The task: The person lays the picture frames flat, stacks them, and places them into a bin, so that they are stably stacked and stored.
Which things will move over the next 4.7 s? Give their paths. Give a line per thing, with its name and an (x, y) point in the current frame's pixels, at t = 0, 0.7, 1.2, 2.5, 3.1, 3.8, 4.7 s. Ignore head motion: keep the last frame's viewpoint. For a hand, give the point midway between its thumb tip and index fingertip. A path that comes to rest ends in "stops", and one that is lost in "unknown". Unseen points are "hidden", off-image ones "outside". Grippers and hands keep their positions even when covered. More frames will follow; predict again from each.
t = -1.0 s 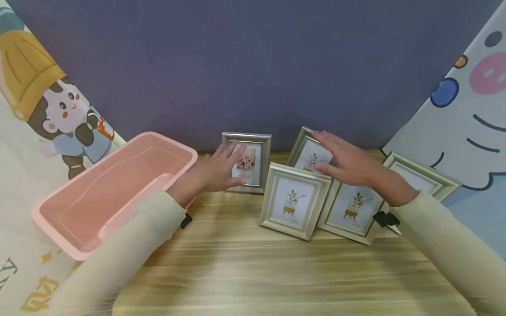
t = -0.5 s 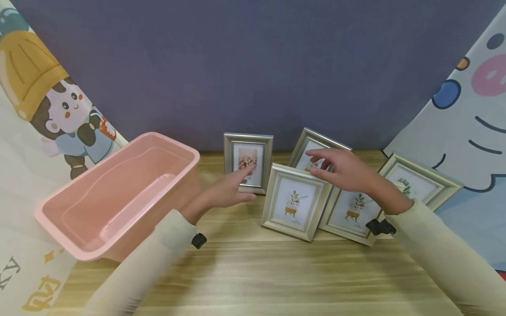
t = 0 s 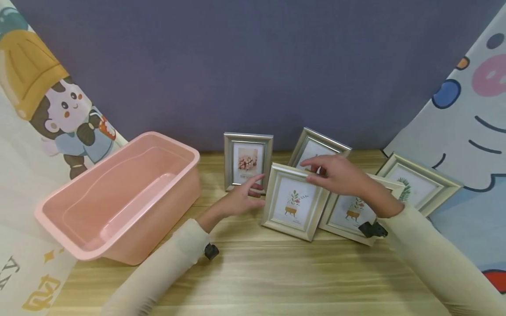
cream deer picture frame with white trim: (295, 202) (295, 202) (295, 203) (285, 207) (274, 224) (277, 220) (278, 211)
left hand: (267, 189) (271, 197) (272, 199) (267, 187) (263, 194) (256, 192) (242, 188)
right hand: (306, 172) (306, 174) (305, 175) (310, 181) (307, 199) (311, 200) (316, 195)

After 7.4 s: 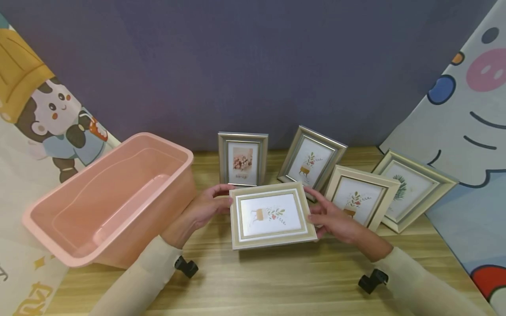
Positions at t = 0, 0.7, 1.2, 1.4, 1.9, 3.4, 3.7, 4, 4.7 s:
cream deer picture frame with white trim: (271, 216) (267, 227) (266, 233) stops
left hand: (235, 196) (235, 206) (235, 212) (236, 213) (236, 214) (231, 203) (226, 190) (225, 182) (220, 171)
right hand: (309, 203) (303, 216) (301, 222) (300, 223) (299, 224) (299, 211) (295, 198) (288, 181) (276, 150)

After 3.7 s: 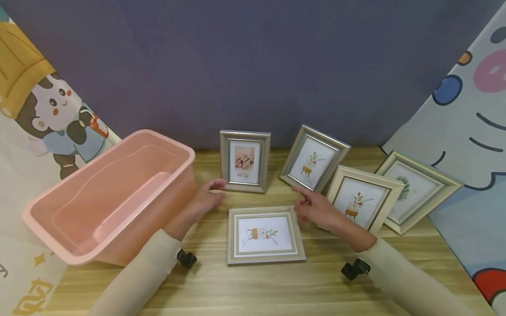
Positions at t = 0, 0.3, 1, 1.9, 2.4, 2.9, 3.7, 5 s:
silver picture frame with pink flowers: (244, 162) (244, 162) (244, 162) (244, 162) (245, 163) (246, 161) (251, 163) (258, 180)
left hand: (227, 189) (226, 181) (221, 170) (224, 170) (224, 170) (224, 168) (226, 168) (231, 175)
right hand: (296, 198) (290, 181) (278, 150) (270, 137) (270, 138) (271, 135) (278, 135) (291, 162)

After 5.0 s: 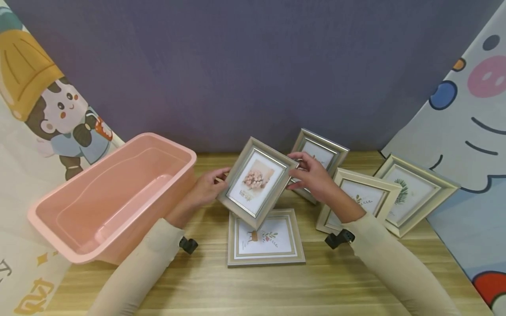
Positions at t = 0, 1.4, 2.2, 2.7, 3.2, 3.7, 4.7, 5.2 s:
silver picture frame with pink flowers: (258, 182) (260, 197) (264, 193) (264, 192) (264, 191) (264, 190) (265, 193) (265, 198)
right hand: (290, 165) (293, 179) (299, 180) (301, 180) (301, 179) (302, 179) (302, 182) (301, 189)

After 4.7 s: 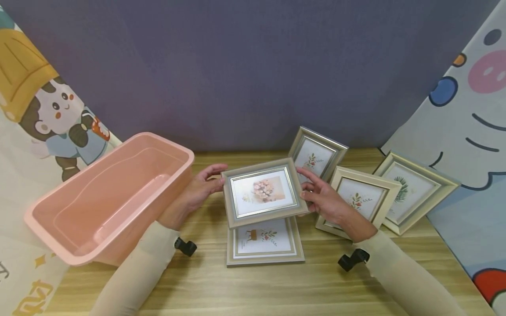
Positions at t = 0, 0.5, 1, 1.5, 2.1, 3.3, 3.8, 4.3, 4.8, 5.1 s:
silver picture frame with pink flowers: (263, 192) (264, 197) (262, 204) (263, 214) (263, 224) (264, 230) stops
left hand: (227, 174) (228, 179) (230, 186) (234, 196) (236, 203) (238, 210) (237, 210) (243, 195) (263, 191) (275, 193)
right hand: (300, 181) (300, 188) (299, 198) (300, 209) (300, 220) (300, 228) (300, 228) (308, 218) (336, 194) (360, 187)

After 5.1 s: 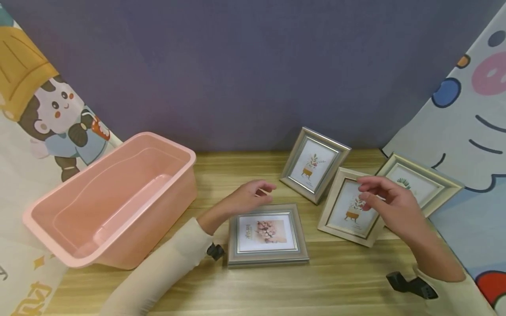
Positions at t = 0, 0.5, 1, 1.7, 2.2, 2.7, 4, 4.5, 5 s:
cream deer picture frame with bronze trim: (357, 207) (357, 207) (357, 207) (357, 207) (357, 207) (357, 207) (359, 200) (349, 199) (336, 198)
left hand: (277, 194) (302, 196) (313, 191) (333, 196) (336, 195) (335, 194) (336, 186) (328, 177) (318, 172)
right hand: (364, 189) (398, 177) (403, 179) (397, 190) (397, 190) (397, 190) (403, 183) (396, 184) (383, 187)

